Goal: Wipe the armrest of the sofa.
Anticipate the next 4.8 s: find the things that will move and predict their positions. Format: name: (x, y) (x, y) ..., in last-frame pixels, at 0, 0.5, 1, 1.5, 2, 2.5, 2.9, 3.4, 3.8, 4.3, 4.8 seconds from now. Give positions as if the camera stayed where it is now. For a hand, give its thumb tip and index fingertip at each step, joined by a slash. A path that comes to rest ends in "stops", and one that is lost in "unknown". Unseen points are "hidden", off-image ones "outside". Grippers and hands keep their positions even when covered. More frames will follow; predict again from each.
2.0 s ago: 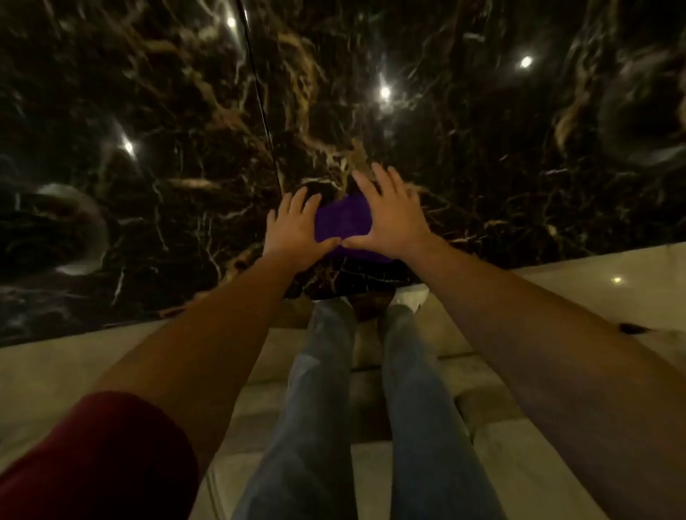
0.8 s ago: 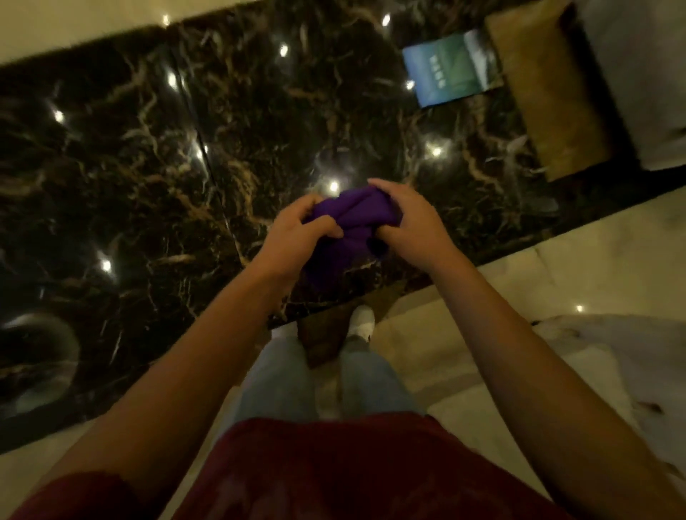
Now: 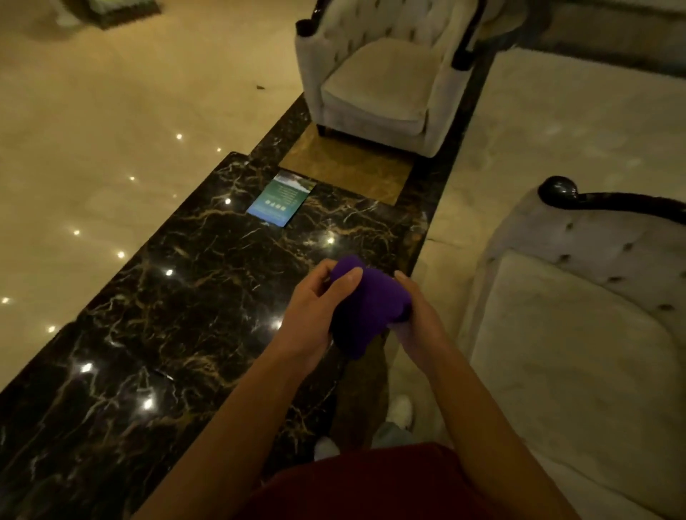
purple cloth: (367, 303) (502, 262) (569, 204) (596, 154) (638, 128) outside outside outside outside (669, 159) (619, 181)
left hand: (362, 272)/(362, 272) (517, 232)/(522, 228) (594, 163)/(597, 158) (607, 119)/(604, 118) (657, 97)/(665, 90) outside (663, 108)/(677, 110) outside outside/(685, 128) (681, 132)/(663, 147) (537, 166)/(530, 173)
right hand: (387, 274)/(371, 280) (517, 267)/(506, 254) (550, 230)/(596, 175) (593, 160)/(599, 159) (665, 121)/(684, 103) outside outside outside outside (674, 142)/(660, 154) (606, 181)/(624, 175)

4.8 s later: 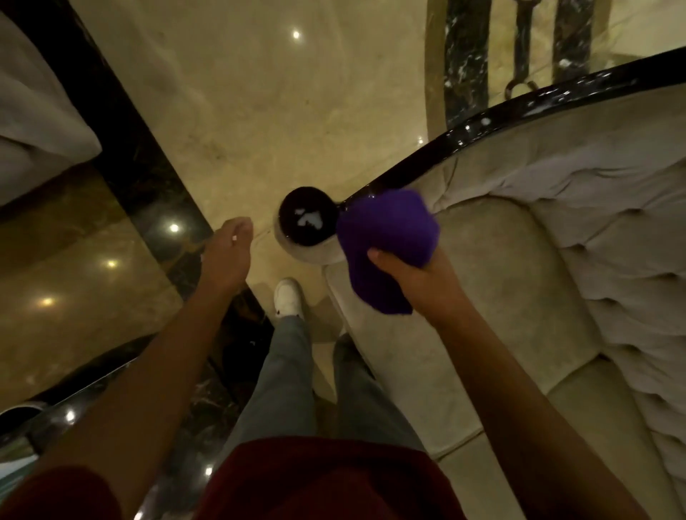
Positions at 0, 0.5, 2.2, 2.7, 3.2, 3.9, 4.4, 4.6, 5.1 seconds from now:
purple cloth: (387, 244) (326, 160) (327, 195) (329, 196) (323, 192) (419, 152) (482, 118) (492, 112) (567, 85)
left hand: (247, 223)/(250, 222) (290, 252)/(273, 220) (313, 249)/(275, 210) (312, 245)/(275, 212) (315, 248)/(283, 208) (324, 196)/(304, 178) (400, 145)/(387, 139) (411, 135)/(398, 129) (468, 101)/(454, 108)
right hand: (370, 252)/(386, 226) (331, 200)/(324, 187) (314, 212)/(306, 189) (310, 212)/(307, 184) (309, 211)/(302, 189) (373, 165)/(374, 146) (447, 113)/(451, 109) (462, 106)/(463, 101) (539, 74)/(537, 73)

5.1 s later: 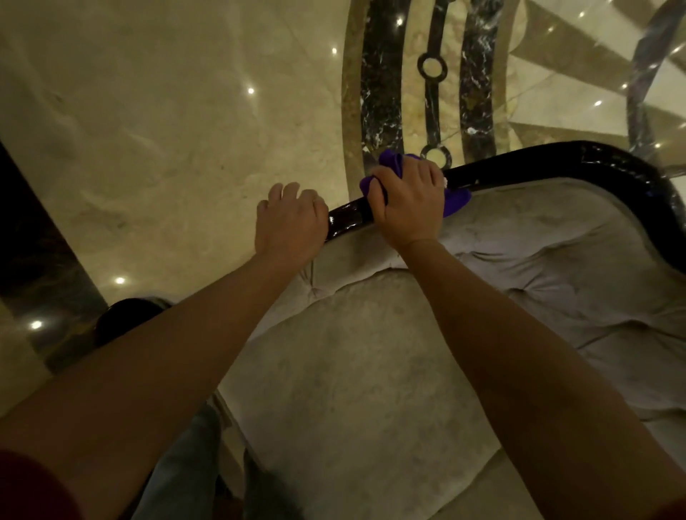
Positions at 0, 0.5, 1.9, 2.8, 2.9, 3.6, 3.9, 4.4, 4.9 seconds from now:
purple cloth: (409, 187) (500, 168) (641, 175) outside outside (617, 153) outside outside outside
left hand: (312, 202)/(308, 204) (330, 194)/(316, 204) (501, 139)/(476, 147) (490, 136)/(465, 156) (490, 138)/(467, 158) (482, 141)/(467, 159) (492, 138)/(468, 162) (496, 137)/(465, 163) (613, 277)/(609, 246)
right hand: (379, 176)/(382, 173) (462, 147)/(467, 153) (609, 126)/(609, 137) outside outside (582, 129)/(598, 128) outside outside outside

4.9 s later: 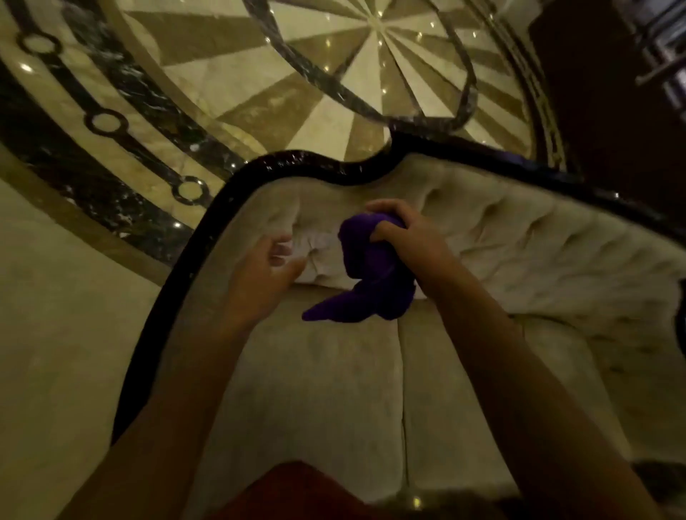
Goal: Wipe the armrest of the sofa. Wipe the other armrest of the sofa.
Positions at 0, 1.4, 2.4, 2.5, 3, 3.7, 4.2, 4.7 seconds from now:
purple cloth: (373, 270) outside outside outside outside outside outside outside
left hand: (302, 257)/(292, 237) outside outside outside outside outside outside outside
right hand: (367, 231)/(365, 208) outside outside outside outside outside outside outside

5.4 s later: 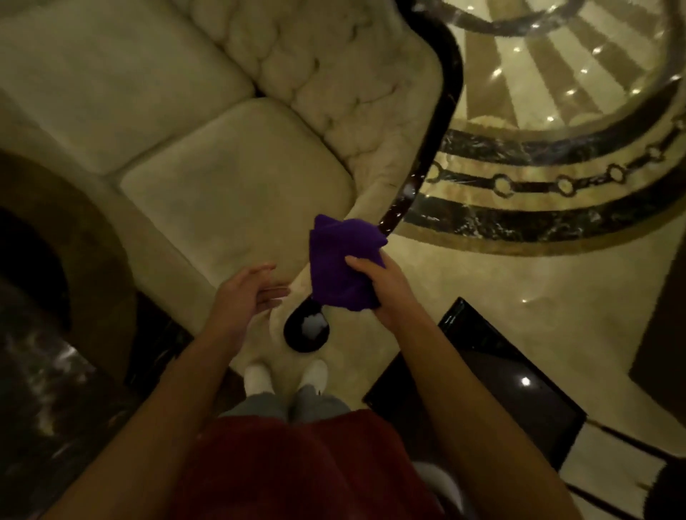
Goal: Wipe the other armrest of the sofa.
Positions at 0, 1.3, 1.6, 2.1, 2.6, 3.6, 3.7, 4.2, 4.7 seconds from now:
purple cloth: (345, 263) (300, 324) (324, 298) (331, 274) (319, 286) (421, 155) (427, 143) (446, 94) (444, 54)
left hand: (267, 271)/(277, 266) (281, 344)/(288, 340) (285, 334)/(295, 335) (280, 330)/(286, 328) (280, 321)/(281, 322) (387, 186)/(386, 190) (395, 176)/(394, 181) (414, 153)/(406, 154) (414, 158)/(402, 158)
right hand: (343, 259)/(349, 242) (311, 345)/(298, 326) (341, 307)/(325, 300) (335, 289)/(333, 269) (325, 298)/(309, 287) (423, 164)/(415, 152) (431, 151)/(421, 139) (445, 100)/(438, 91) (443, 60)/(438, 42)

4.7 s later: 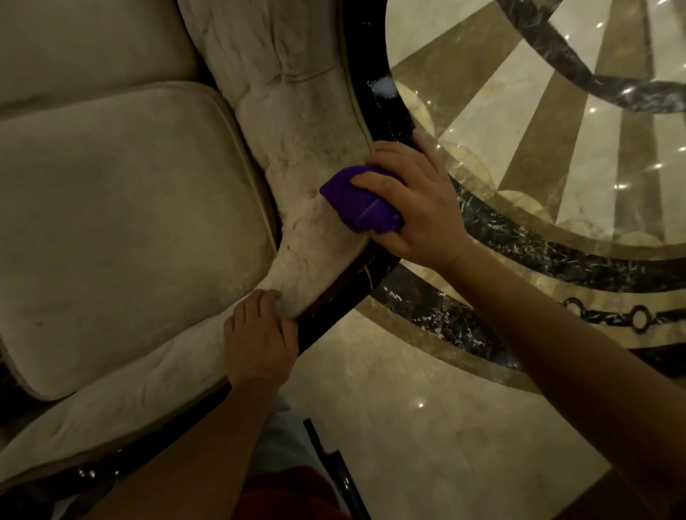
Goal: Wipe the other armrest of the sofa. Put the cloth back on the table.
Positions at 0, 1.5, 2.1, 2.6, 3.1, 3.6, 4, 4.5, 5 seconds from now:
purple cloth: (364, 198) (368, 44) (368, 53) (407, 155) (382, 255) (319, 395) outside outside hidden
left hand: (281, 318)/(275, 302) (289, 283)/(289, 290) (289, 282)/(284, 284) (288, 279)/(282, 285) (286, 339)/(267, 330) (240, 398)/(220, 378) outside unknown
right hand: (358, 208)/(360, 173) (372, 66)/(383, 0) (374, 70)/(377, 17) (399, 152)/(404, 106) (378, 270)/(391, 226) (301, 393)/(300, 368) outside unknown

